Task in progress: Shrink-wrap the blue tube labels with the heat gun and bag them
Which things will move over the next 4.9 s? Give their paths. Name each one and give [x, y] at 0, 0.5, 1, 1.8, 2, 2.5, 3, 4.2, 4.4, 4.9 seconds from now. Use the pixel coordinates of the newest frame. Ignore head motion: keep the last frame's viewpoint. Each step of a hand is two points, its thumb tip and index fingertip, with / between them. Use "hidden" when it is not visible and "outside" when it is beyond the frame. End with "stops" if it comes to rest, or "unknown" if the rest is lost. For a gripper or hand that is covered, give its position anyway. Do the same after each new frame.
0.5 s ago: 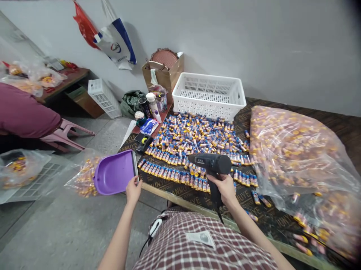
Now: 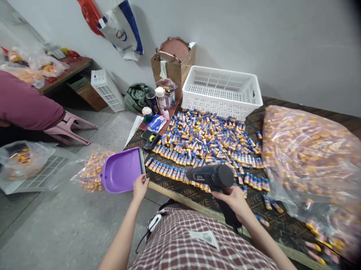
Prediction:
black heat gun: [214, 177] [201, 177] [249, 200] [184, 169] [170, 163] [222, 190] [287, 238] outside outside outside
left hand: [148, 178]/[147, 175] [151, 174]/[152, 171] [186, 173]/[192, 169] [130, 163]/[130, 157] [122, 170]/[122, 164] [157, 170]/[159, 167] [205, 191]/[213, 185] [226, 194]/[235, 191] [228, 170]/[233, 164] [234, 177]/[241, 173]
right hand: [212, 192]/[212, 187] [199, 192]/[199, 187] [240, 214]/[241, 211] [181, 183]/[182, 179] [168, 176]/[169, 173] [216, 205]/[217, 200] [271, 249]/[271, 246] outside outside outside

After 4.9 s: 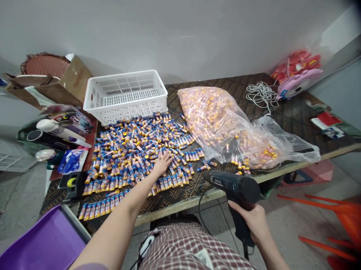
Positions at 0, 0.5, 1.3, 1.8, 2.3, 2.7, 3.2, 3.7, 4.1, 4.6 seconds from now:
black heat gun: [237, 188] [214, 177] [191, 188] [167, 189] [221, 180] [218, 181] [239, 181] [239, 185] [218, 181] [204, 178]
left hand: [172, 165]/[176, 158] [148, 174]/[145, 166] [127, 208]/[124, 201] [124, 212]/[123, 206] [157, 182]/[153, 178] [149, 175]/[142, 171] [185, 190]/[188, 181] [189, 164]/[192, 158] [160, 165]/[160, 160] [136, 197]/[136, 193]
right hand: [229, 201]/[231, 198] [211, 190]/[211, 185] [190, 204]/[190, 199] [168, 206]/[168, 200] [216, 194]/[217, 190] [216, 195]/[216, 189] [235, 194]/[235, 190] [236, 200]/[237, 195] [216, 195]/[216, 190] [202, 193]/[202, 187]

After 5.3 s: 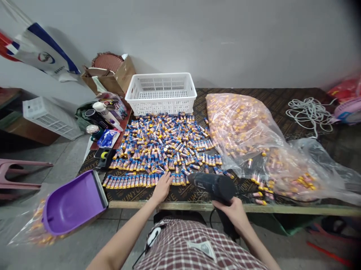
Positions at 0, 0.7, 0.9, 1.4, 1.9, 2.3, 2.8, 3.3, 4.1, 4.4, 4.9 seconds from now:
black heat gun: [217, 187] [239, 192] [223, 186] [202, 175] [192, 175] [187, 178] [177, 182] [229, 190] [206, 184] [191, 181] [168, 185]
left hand: [169, 185]/[173, 178] [191, 148]/[191, 140] [165, 161]/[162, 154] [124, 221]/[120, 215] [121, 205]/[120, 198] [121, 201]/[121, 195] [129, 196]/[130, 190] [172, 184]/[171, 173] [147, 173]/[146, 167] [120, 203]/[120, 197] [119, 202]/[119, 196]
right hand: [214, 202]/[214, 197] [234, 205]/[234, 202] [220, 198]/[219, 194] [201, 190]/[200, 184] [188, 190]/[190, 184] [182, 194]/[184, 188] [175, 198]/[176, 191] [223, 204]/[226, 201] [201, 198]/[203, 194] [188, 196]/[190, 192] [168, 201]/[170, 195]

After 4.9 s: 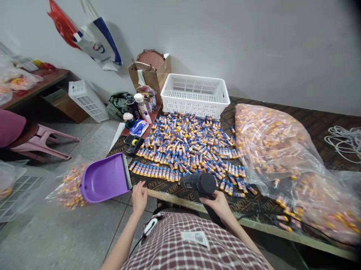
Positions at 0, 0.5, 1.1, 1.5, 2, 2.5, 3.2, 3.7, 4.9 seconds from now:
black heat gun: [200, 184] [257, 198] [256, 204] [222, 189] [187, 176] [162, 166] [194, 180] [215, 191] [254, 221]
left hand: [146, 188]/[145, 182] [194, 188]/[198, 179] [211, 168]/[214, 162] [156, 171]/[158, 167] [132, 188]/[134, 184] [115, 192]/[118, 187] [148, 174]/[145, 163] [172, 176]/[177, 164] [201, 175]/[203, 172]
right hand: [201, 199]/[201, 194] [249, 210]/[250, 207] [249, 216]/[250, 214] [220, 203]/[220, 199] [186, 191]/[187, 187] [160, 179]/[162, 175] [186, 192]/[191, 190] [203, 201]/[208, 201] [236, 224]/[243, 228]

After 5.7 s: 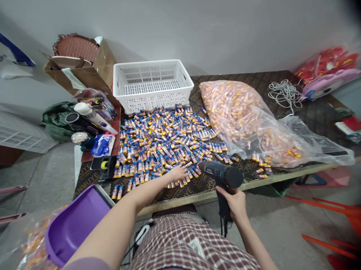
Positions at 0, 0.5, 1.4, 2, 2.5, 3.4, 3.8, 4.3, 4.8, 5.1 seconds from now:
black heat gun: [223, 175] [212, 179] [168, 189] [207, 165] [204, 181] [145, 183] [124, 192] [180, 187] [182, 169] [166, 162]
left hand: [185, 177]/[187, 176] [169, 153]/[169, 144] [114, 203]/[115, 198] [146, 176]/[139, 166] [146, 168]/[142, 159] [98, 210]/[98, 206] [100, 205]/[105, 198] [126, 187]/[120, 182] [128, 189]/[121, 184] [127, 193]/[120, 187]
right hand: [217, 187]/[219, 184] [210, 193]/[211, 189] [167, 206]/[168, 200] [200, 179]/[203, 174] [200, 197]/[201, 193] [146, 199]/[148, 193] [127, 205]/[128, 199] [178, 204]/[181, 198] [178, 185]/[181, 180] [163, 176]/[166, 171]

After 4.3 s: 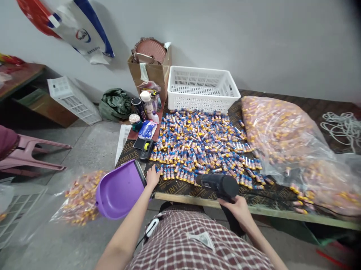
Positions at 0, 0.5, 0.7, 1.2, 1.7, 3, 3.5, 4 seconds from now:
black heat gun: [221, 185] [228, 169] [213, 158] [252, 166] [214, 141] [198, 137] [251, 169] [262, 193]
left hand: [159, 170]/[154, 165] [161, 173]/[155, 167] [159, 176]/[154, 169] [170, 161]/[168, 156] [158, 177]/[156, 172] [158, 187]/[156, 182] [186, 183]/[185, 173] [205, 195]/[206, 184]
right hand: [218, 199]/[219, 196] [223, 181]/[223, 179] [210, 169]/[210, 167] [245, 176]/[246, 174] [211, 152]/[210, 151] [198, 148]/[197, 146] [250, 182]/[249, 180] [259, 205]/[259, 204]

